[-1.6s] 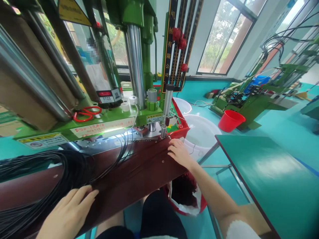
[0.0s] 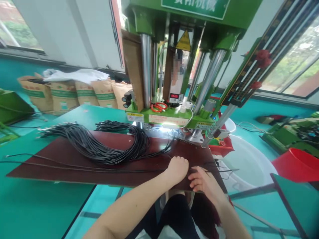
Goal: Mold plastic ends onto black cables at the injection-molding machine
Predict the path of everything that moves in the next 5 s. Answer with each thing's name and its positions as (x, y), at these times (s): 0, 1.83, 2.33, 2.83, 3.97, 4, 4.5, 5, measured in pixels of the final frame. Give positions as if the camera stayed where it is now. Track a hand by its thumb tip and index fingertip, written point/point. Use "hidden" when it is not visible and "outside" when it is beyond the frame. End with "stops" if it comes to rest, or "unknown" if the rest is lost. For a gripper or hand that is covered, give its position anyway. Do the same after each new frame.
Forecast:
small bunch of black cables with bare metal plugs: (65, 167) (75, 168) (66, 158) (42, 108) (182, 181) (182, 180) (185, 167) (220, 164)
left hand: (186, 164)/(188, 167) (78, 150)/(76, 154) (50, 138)/(52, 142) (18, 84)/(22, 86) (169, 193)/(167, 189) (169, 193)/(167, 189) (183, 171)/(181, 179) (216, 162)/(209, 164)

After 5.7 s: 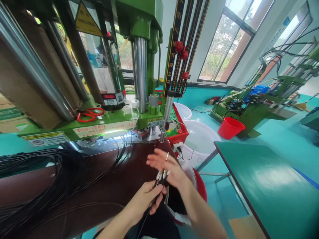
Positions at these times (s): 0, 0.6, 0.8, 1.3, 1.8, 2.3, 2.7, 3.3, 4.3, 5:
small bunch of black cables with bare metal plugs: (156, 189) (158, 185) (160, 182) (153, 188) (146, 195) (143, 202) (142, 199) (131, 191) (145, 183) (137, 182)
metal plug-holder bar: hidden (145, 142) (145, 142) (145, 142) (145, 142) (145, 142) (145, 142) (144, 142) (155, 160) (159, 162)
left hand: (163, 183)/(164, 193) (167, 167)/(167, 176) (171, 170)/(169, 173) (166, 172)/(163, 179) (148, 164)/(152, 171) (156, 185)/(155, 195) (157, 177)/(157, 185) (138, 169)/(138, 179) (156, 175)/(152, 180) (143, 164)/(147, 169)
right hand: (163, 162)/(156, 151) (171, 151)/(166, 146) (167, 152)/(160, 146) (158, 159)/(152, 157) (147, 173)/(144, 174) (146, 170)/(142, 173) (144, 171)/(136, 165) (150, 144)/(145, 141) (160, 166)/(153, 165) (161, 166)/(156, 164)

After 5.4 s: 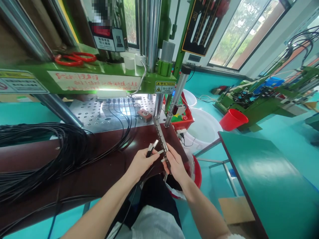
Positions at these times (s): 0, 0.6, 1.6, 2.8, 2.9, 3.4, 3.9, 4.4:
small bunch of black cables with bare metal plugs: (148, 159) (148, 161) (142, 161) (134, 159) (137, 159) (139, 159) (139, 159) (133, 161)
metal plug-holder bar: (163, 145) (160, 142) (159, 142) (155, 143) stops
left hand: (160, 152)/(156, 156) (159, 156)/(157, 161) (154, 153)/(150, 158) (139, 143)/(137, 147) (144, 146)/(142, 151) (147, 149)/(143, 154) (147, 148)/(144, 154) (127, 138)/(131, 142)
right hand: (168, 151)/(164, 143) (166, 152)/(162, 144) (166, 152)/(162, 144) (163, 154)/(158, 146) (163, 154)/(159, 146) (161, 156)/(157, 146) (161, 155)/(158, 146) (161, 153)/(158, 145)

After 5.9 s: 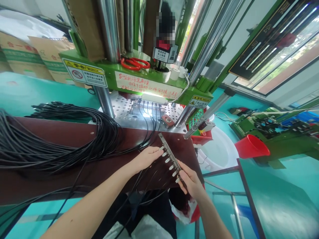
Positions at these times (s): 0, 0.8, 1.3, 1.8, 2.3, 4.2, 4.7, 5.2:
small bunch of black cables with bare metal plugs: (154, 171) (149, 171) (144, 167) stops
small bunch of black cables with molded ends: (152, 129) (152, 129) (152, 129) (152, 124) (152, 125) (160, 127) (145, 164) (23, 90)
metal plug-holder bar: hidden (148, 104) (148, 104) hidden hidden (159, 110) (153, 114) (172, 134)
left hand: (165, 150)/(158, 159) (165, 149)/(158, 155) (150, 128)/(148, 125) (149, 132)/(148, 127) (149, 132)/(148, 127) (159, 118)/(166, 121) (160, 160)/(161, 164) (48, 86)/(50, 89)
right hand: (180, 170)/(174, 160) (175, 172)/(172, 160) (175, 173)/(177, 171) unknown

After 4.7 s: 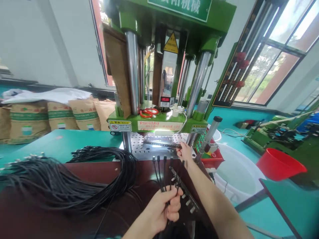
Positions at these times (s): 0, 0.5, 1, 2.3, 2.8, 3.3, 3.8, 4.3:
small bunch of black cables with bare metal plugs: (167, 186) (167, 186) (167, 186) (164, 155) (161, 154) (161, 156) (162, 158) (162, 159)
small bunch of black cables with molded ends: (165, 189) (80, 143) (105, 151) hidden hidden hidden hidden hidden
metal plug-holder bar: (163, 144) (183, 160) (186, 165) (178, 158) stops
left hand: (176, 186)/(178, 190) (93, 137)/(95, 139) (120, 154)/(114, 164) (171, 155)/(168, 158) (162, 145)/(162, 147) (157, 141)/(155, 143) (151, 143)/(152, 142) (154, 140)/(154, 140)
right hand: (181, 141)/(179, 143) (199, 163)/(199, 165) (198, 186)/(197, 181) unknown

